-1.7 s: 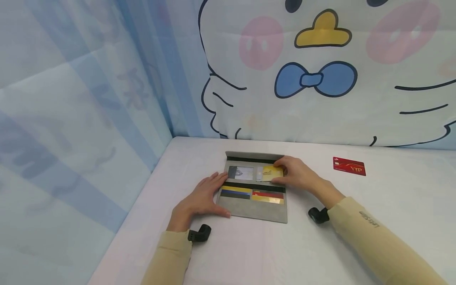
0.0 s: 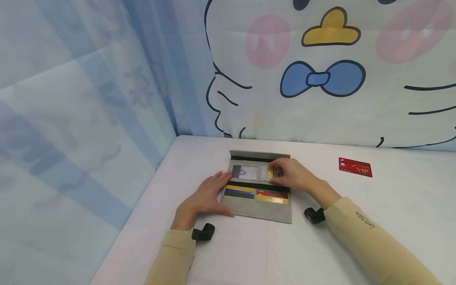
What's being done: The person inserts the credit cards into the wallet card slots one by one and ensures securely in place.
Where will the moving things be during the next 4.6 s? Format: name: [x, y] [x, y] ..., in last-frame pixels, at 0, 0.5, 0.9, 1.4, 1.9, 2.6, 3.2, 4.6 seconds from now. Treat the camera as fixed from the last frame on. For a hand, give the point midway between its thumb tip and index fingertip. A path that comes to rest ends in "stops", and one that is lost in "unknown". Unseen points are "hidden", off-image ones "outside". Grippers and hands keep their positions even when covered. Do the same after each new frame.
right hand: [271, 174] [270, 174] [269, 174] [268, 174] [277, 171] [303, 167] [331, 164] [357, 169]

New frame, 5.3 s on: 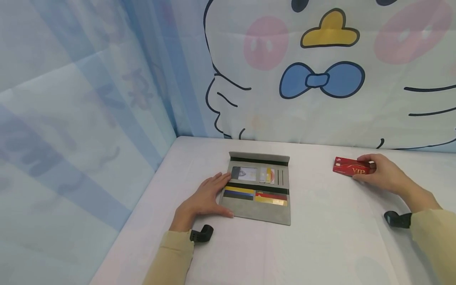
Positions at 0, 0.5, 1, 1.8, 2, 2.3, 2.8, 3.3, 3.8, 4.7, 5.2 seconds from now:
red VIP card: [351, 167] [339, 167] [312, 172] [291, 175] [291, 175] [290, 176] [288, 175] [286, 174] [285, 176] [280, 175] [278, 175]
right hand: [353, 168] [342, 165] [315, 170] [293, 174] [292, 174] [292, 174] [289, 173] [288, 174] [288, 176] [282, 175] [277, 176]

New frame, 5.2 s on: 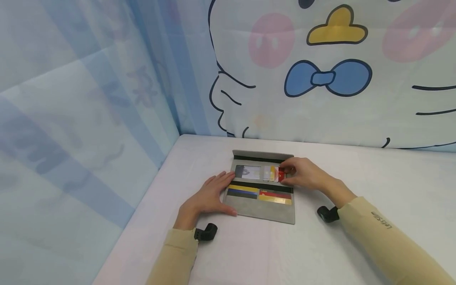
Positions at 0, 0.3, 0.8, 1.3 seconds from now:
right hand: [281, 175] [281, 174] [287, 173] [299, 171]

